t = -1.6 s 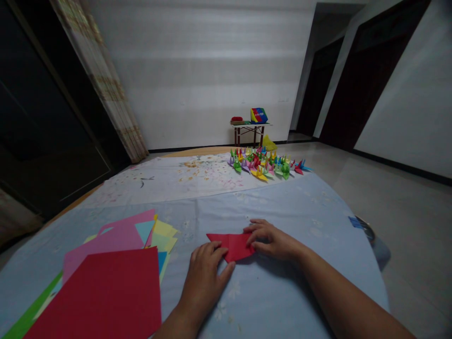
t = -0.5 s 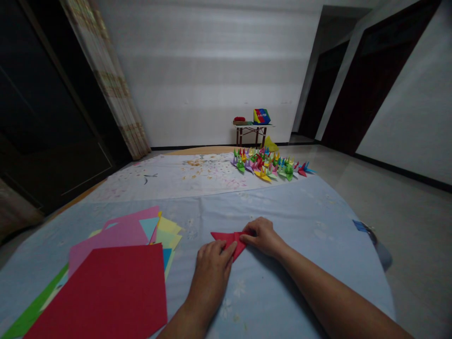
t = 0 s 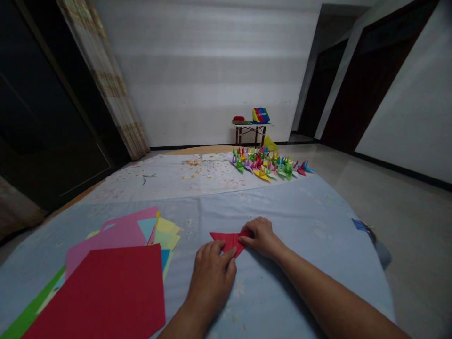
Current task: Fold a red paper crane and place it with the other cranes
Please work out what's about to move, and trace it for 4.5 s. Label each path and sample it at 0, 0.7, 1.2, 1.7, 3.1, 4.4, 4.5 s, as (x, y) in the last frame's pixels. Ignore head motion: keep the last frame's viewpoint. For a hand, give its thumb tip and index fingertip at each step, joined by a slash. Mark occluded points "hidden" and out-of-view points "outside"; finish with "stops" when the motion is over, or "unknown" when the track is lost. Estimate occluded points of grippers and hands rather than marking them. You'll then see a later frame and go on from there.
folded red origami paper: (230, 243) (232, 241) (232, 242) (233, 241) (232, 242) (233, 227) (233, 226)
left hand: (231, 261)/(237, 251) (232, 257)/(236, 251) (232, 258)/(236, 251) (232, 257)/(236, 251) (224, 250)/(225, 242) (242, 229)/(232, 223) (241, 229)/(231, 223)
right hand: (240, 239)/(243, 236) (239, 246)/(242, 221) (250, 233)/(256, 216) (239, 247)/(244, 222) (243, 249)/(244, 235) (246, 243)/(243, 239) (246, 244)/(242, 239)

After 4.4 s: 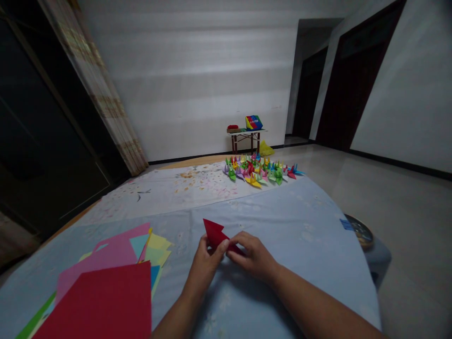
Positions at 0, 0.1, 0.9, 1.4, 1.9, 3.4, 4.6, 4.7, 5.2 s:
folded red origami paper: (219, 238) (218, 237) (227, 250) (233, 249) (237, 252) (233, 260) (231, 264) (229, 264) (225, 264)
left hand: (226, 240)/(220, 235) (225, 240)/(218, 234) (225, 255)/(219, 231) (230, 257)/(225, 234) (219, 245)/(227, 235) (223, 243)/(225, 241) stops
right hand: (231, 254)/(228, 250) (231, 255)/(227, 250) (232, 244)/(225, 240) (238, 245)/(226, 237) (240, 240)/(232, 238) (234, 249)/(227, 242) (233, 250)/(229, 247) (234, 251)/(228, 248) (230, 246)/(229, 241)

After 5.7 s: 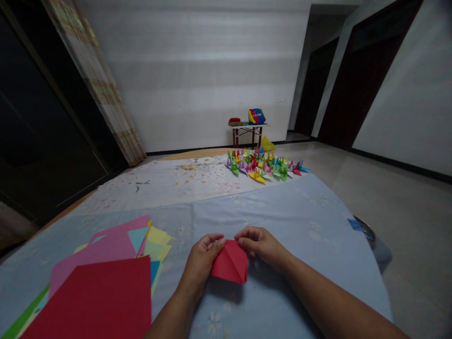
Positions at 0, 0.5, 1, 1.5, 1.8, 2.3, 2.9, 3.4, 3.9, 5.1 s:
folded red origami paper: (230, 261) (231, 256) (232, 254) (234, 256) (235, 255) (236, 255) (237, 254) (237, 254) (233, 256) (231, 255)
left hand: (226, 240)/(223, 238) (224, 237)/(221, 233) (227, 248)/(231, 241) (229, 259)/(234, 244) (229, 258)/(233, 244) (236, 259)/(237, 244) (238, 262)/(237, 244) (241, 264)/(238, 245) (242, 270)/(234, 247) (235, 270)/(232, 254)
right hand: (238, 241)/(237, 242) (239, 239)/(237, 239) (242, 242)/(237, 243) (243, 243)/(239, 243) (247, 242)/(245, 245) (246, 243)/(246, 245) (242, 247)/(233, 241) (253, 246)/(248, 247) (241, 248)/(233, 249) (238, 249)/(238, 249)

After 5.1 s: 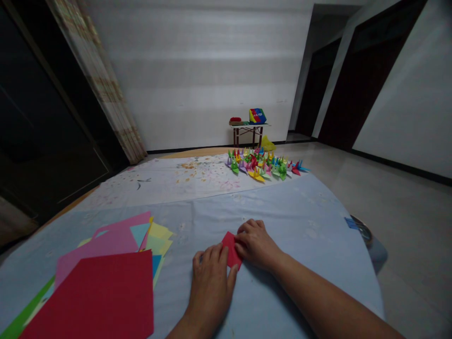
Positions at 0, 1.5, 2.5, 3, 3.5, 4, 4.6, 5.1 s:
left hand: (234, 264)/(231, 249) (233, 265)/(231, 250) (231, 268)/(231, 247) (240, 276)/(232, 250) (244, 292)/(235, 258) (245, 291)/(235, 260) (227, 267)/(228, 251) (225, 250)/(226, 246)
right hand: (237, 245)/(236, 245) (237, 252)/(236, 245) (241, 244)/(238, 242) (237, 244)/(231, 236) (233, 244)/(225, 235) (234, 244)/(228, 232) (239, 260)/(231, 244) (239, 258)/(231, 243)

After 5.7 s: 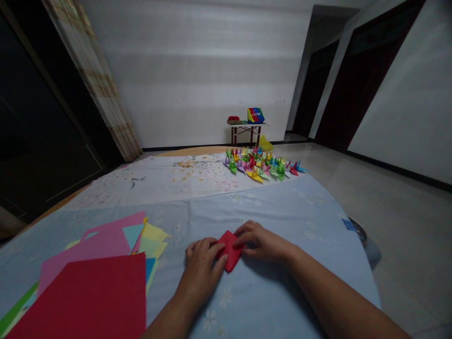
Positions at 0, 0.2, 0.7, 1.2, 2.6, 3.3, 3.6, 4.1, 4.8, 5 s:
left hand: (224, 257)/(228, 248) (229, 264)/(231, 250) (230, 269)/(232, 253) (227, 271)/(232, 255) (234, 270)/(238, 270) (237, 274)/(238, 267) (235, 274)/(238, 262) (230, 261)/(237, 262) (236, 270)/(239, 260) (236, 270)/(240, 261)

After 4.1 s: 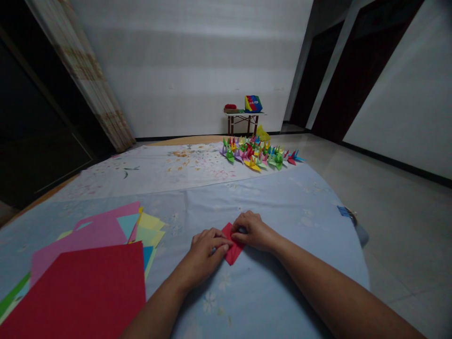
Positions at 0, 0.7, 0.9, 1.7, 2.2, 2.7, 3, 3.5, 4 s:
left hand: (228, 247)/(235, 248) (234, 256)/(237, 246) (234, 256)/(237, 248) (235, 254)/(238, 248) (235, 258)/(236, 248) (234, 259)/(235, 247) (234, 258)/(235, 246) (234, 258)/(239, 248) (225, 269)/(234, 264)
right hand: (234, 237)/(233, 235) (234, 236)/(233, 233) (234, 236)/(234, 234) (235, 234)/(236, 234) (234, 237)/(235, 233) (236, 235)/(236, 231) (242, 225)/(240, 226) (237, 232)/(238, 227) (237, 232)/(238, 227)

